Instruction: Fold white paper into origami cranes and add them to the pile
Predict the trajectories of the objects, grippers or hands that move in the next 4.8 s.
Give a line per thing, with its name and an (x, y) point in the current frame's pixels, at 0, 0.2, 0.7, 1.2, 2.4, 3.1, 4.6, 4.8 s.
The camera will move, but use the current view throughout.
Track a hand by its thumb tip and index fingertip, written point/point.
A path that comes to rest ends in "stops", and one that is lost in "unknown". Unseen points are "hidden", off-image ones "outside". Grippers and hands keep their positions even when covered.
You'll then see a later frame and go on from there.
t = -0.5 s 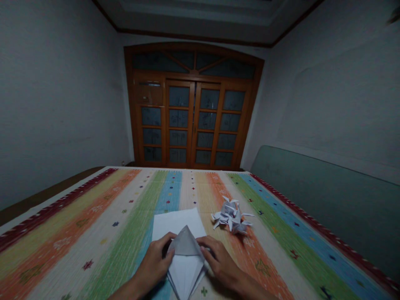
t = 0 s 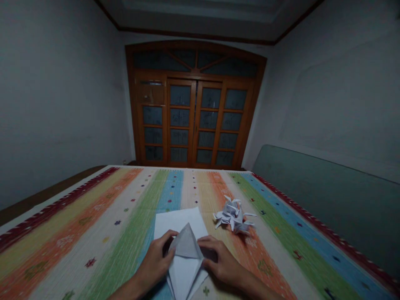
partly folded white origami paper: (186, 262) (187, 263) (188, 264) (187, 264) (189, 270) (188, 271) (190, 284) (190, 284)
left hand: (180, 247)/(183, 243) (180, 246)/(182, 240) (182, 256)/(185, 238) (179, 256)/(184, 244) (183, 270)/(188, 262) (180, 268)/(185, 260) (177, 271)/(189, 274) (177, 275)/(189, 276)
right hand: (198, 264)/(192, 249) (196, 265)/(190, 257) (197, 266)/(193, 253) (200, 260)/(193, 253) (194, 261)/(196, 258) (196, 266)/(196, 265) (203, 276)/(199, 275) (203, 284)/(195, 277)

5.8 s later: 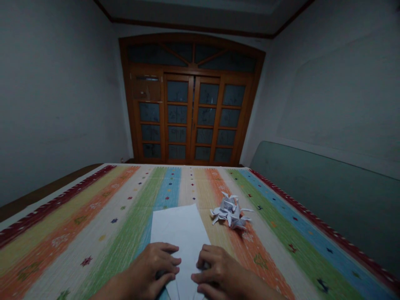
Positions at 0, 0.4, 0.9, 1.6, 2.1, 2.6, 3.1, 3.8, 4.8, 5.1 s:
partly folded white origami paper: (187, 281) (186, 282) (187, 282) (188, 273) (190, 265) (187, 240) (188, 235) (188, 259) (187, 268) (188, 266)
left hand: (171, 276)/(180, 276) (173, 279)/(186, 279) (180, 270)/(185, 275) (176, 277)/(195, 249) (176, 272)/(191, 250) (177, 253)/(173, 218) (173, 241)/(174, 243) (172, 268)/(184, 270) (177, 276)/(187, 261) (173, 266)/(189, 256)
right hand: (199, 289)/(194, 287) (199, 288)/(196, 289) outside/(199, 291) (198, 282)/(193, 252) (196, 267)/(195, 259) (199, 238)/(205, 239) (199, 241)/(202, 238) (195, 272)/(191, 245) (200, 275)/(190, 269) (202, 261)/(195, 258)

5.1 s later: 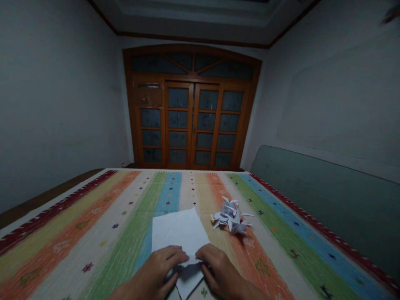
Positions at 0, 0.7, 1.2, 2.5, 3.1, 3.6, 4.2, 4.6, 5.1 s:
left hand: (174, 273)/(190, 263) (176, 258)/(185, 244) (177, 264)/(187, 243) (177, 269)/(183, 242) (180, 259)/(179, 267) (179, 260)/(179, 265) (185, 260)/(180, 268) (184, 269)/(187, 259) (179, 266)/(184, 255)
right hand: (204, 268)/(196, 265) (202, 263)/(194, 246) (201, 262)/(192, 247) (198, 253)/(195, 241) (200, 267)/(191, 246) (199, 271)/(190, 248) (195, 272)/(189, 250) (198, 267)/(191, 257) (199, 274)/(189, 250)

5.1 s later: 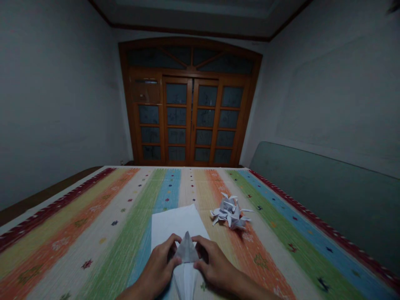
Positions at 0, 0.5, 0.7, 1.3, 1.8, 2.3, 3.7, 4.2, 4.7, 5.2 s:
partly folded white origami paper: (186, 265) (186, 269) (186, 269) (186, 271) (187, 269) (188, 272) (188, 278) (188, 280) (189, 286) (189, 286)
left hand: (179, 261)/(183, 250) (179, 262)/(183, 255) (180, 262)/(183, 256) (179, 263)/(184, 259) (182, 259)/(181, 261) (187, 271)/(185, 261) (174, 279)/(180, 282) (173, 298)/(188, 299) outside outside
right hand: (199, 268)/(188, 245) (198, 265)/(191, 258) (199, 264)/(192, 260) (197, 263)/(192, 261) (193, 262)/(192, 263) (195, 263)/(191, 264) (200, 281)/(190, 277) (204, 290)/(191, 291) (207, 289)/(189, 290) (207, 289)/(192, 293)

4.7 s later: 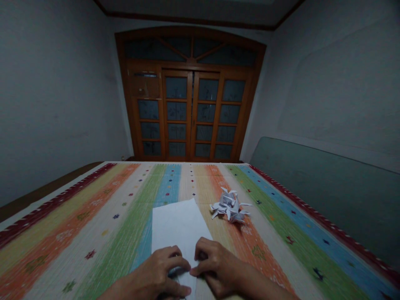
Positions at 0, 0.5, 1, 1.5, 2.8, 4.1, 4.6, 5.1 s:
partly folded white origami paper: (189, 275) (189, 275) (189, 270) (187, 267) (186, 258) (186, 248) (189, 239) (188, 240)
left hand: (178, 298)/outside outside (179, 281)/(196, 271) (182, 266)/(181, 257) (169, 263)/(181, 261) (172, 242)/(180, 246) (182, 238)/(180, 226) (184, 239)/(183, 241)
right hand: (206, 278)/(189, 279) (206, 278)/(192, 281) (203, 272)/(189, 269) (199, 268)/(189, 259) (198, 256)/(189, 257) (198, 262)/(188, 250) (196, 236)/(194, 235) (197, 238)/(194, 226)

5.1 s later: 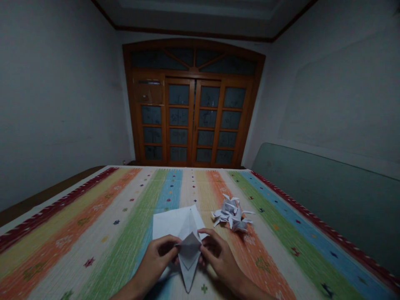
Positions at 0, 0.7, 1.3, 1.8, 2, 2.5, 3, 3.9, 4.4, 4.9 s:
partly folded white origami paper: (189, 249) (189, 251) (193, 258) (192, 255) (193, 255) (189, 251) (189, 255) (189, 257) (188, 254) (188, 247)
left hand: (185, 247)/(184, 250) (184, 253)/(183, 254) (185, 260)/(189, 259) (184, 259)/(187, 257) (183, 254)/(188, 255) (183, 251)/(180, 254) (186, 260)/(185, 260) (189, 265)/(187, 258) (186, 258)/(182, 241) (180, 247)/(182, 230)
right hand: (198, 247)/(195, 234) (194, 252)/(194, 255) (200, 249)/(195, 252) (199, 249)/(196, 245) (197, 249)/(198, 239) (192, 255)/(199, 239) (191, 257)/(194, 261) (194, 259)/(190, 267) (191, 260)/(189, 260) (199, 247)/(200, 234)

